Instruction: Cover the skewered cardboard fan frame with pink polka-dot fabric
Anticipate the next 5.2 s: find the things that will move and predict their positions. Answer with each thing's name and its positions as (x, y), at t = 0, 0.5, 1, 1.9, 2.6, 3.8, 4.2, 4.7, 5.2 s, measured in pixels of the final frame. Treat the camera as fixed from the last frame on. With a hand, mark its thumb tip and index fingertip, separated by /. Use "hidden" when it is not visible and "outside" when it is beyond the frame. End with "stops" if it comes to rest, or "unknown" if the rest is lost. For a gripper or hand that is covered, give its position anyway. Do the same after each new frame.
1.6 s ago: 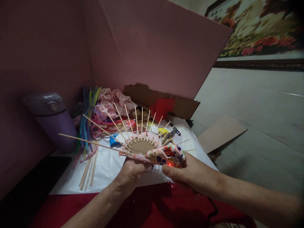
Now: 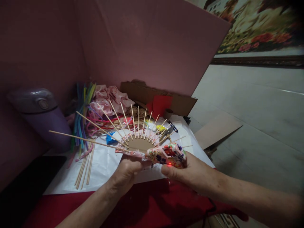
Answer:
floral hot glue gun: (168, 155) (171, 155) (174, 156) (180, 158) (185, 157) (172, 158) (176, 159) (180, 160) (182, 159)
left hand: (151, 164)/(152, 146) (150, 166)/(151, 143) (146, 169)/(151, 143) (147, 168)/(150, 147) (147, 168)/(149, 144) (151, 161)/(152, 148) (152, 161)/(151, 148) (150, 162)/(151, 148) (149, 162)/(150, 147)
right hand: (159, 166)/(154, 159) (161, 169)/(159, 162) (165, 167)/(159, 157) (171, 168)/(167, 163) (176, 168)/(169, 158) (162, 168)/(160, 166) (167, 171)/(164, 165) (171, 169)/(166, 164) (174, 172)/(167, 160)

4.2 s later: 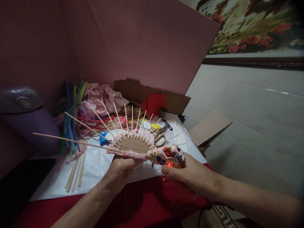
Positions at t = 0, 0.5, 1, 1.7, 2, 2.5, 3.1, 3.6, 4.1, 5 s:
cardboard fan frame with wooden skewers: (132, 144) (132, 144) (132, 144) (132, 144) (132, 145) (131, 145) (131, 145) (131, 145) (130, 145) (115, 135)
floral hot glue gun: (168, 156) (172, 157) (174, 156) (171, 157) (160, 155) (153, 155) (156, 154) (158, 155) (166, 148) (185, 149)
left hand: (145, 159)/(144, 147) (143, 160)/(144, 146) (142, 161)/(143, 146) (144, 160)/(144, 146) (144, 159)/(145, 148) (146, 159)/(148, 145) (146, 159)/(148, 145) (144, 158)/(145, 144) (144, 158)/(143, 143) (124, 146)/(117, 124)
right hand: (159, 168)/(157, 163) (163, 166)/(159, 162) (166, 169)/(159, 157) (163, 168)/(155, 154) (151, 169)/(148, 161) (144, 168)/(141, 159) (147, 169)/(140, 155) (150, 169)/(144, 154) (159, 159)/(164, 168) (187, 154)/(186, 149)

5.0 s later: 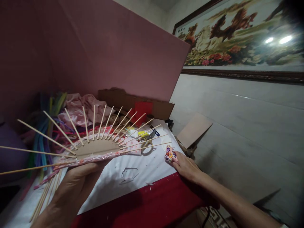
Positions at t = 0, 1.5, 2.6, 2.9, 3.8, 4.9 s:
cardboard fan frame with wooden skewers: (95, 149) (100, 145) (108, 164) (113, 167) (110, 173) (112, 169)
floral hot glue gun: (171, 155) (176, 165) (176, 165) (176, 165) (176, 165) hidden
pink polka-dot fabric semicircle: (131, 146) hidden (146, 142) (112, 168) (106, 173) (112, 167)
left hand: (104, 161)/(97, 138) (111, 156)/(103, 136) (120, 176)/(115, 153) (121, 179)/(116, 154) (123, 181)/(116, 152) (124, 180)/(111, 151)

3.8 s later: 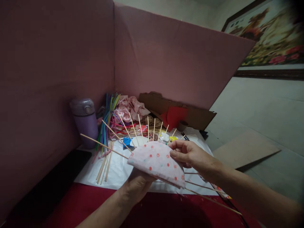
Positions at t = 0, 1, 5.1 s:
cardboard fan frame with wooden skewers: (152, 165) (152, 161) (171, 158)
pink polka-dot fabric semicircle: (157, 163) (160, 159) (176, 156)
left hand: (164, 175)/(156, 148) (163, 175)/(151, 146) (158, 157)/(150, 144)
right hand: (166, 152)/(170, 153) (168, 153)/(171, 154) (209, 166)/(194, 172)

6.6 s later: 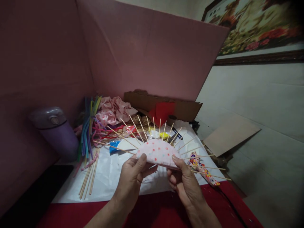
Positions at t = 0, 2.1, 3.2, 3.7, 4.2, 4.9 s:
cardboard fan frame with wooden skewers: (158, 154) (156, 175) (154, 162) (159, 158) (162, 142) (159, 133)
pink polka-dot fabric semicircle: (158, 153) (156, 176) (154, 162) (159, 158) (162, 141) (159, 133)
left hand: (146, 153)/(153, 151) (141, 183)/(133, 167) (135, 160)/(131, 148) (144, 156)/(137, 144) (157, 144)/(159, 149) (153, 132)/(159, 141)
right hand: (174, 155)/(171, 166) (178, 179)/(170, 177) (179, 180)/(167, 176) (179, 158)/(173, 168) (176, 137)/(172, 147) unknown

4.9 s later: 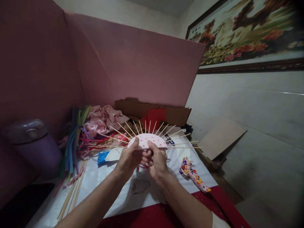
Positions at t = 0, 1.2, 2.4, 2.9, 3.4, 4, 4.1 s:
cardboard fan frame with wooden skewers: (147, 142) (144, 142) (139, 146) (138, 145) (137, 147) stops
pink polka-dot fabric semicircle: (147, 141) (144, 142) (139, 146) (138, 144) (137, 147) stops
left hand: (141, 140)/(147, 149) (134, 145)/(139, 148) (130, 145)/(130, 139) (142, 151)/(145, 158) (138, 149)/(144, 162) (135, 146)/(141, 161) (132, 146)/(138, 162)

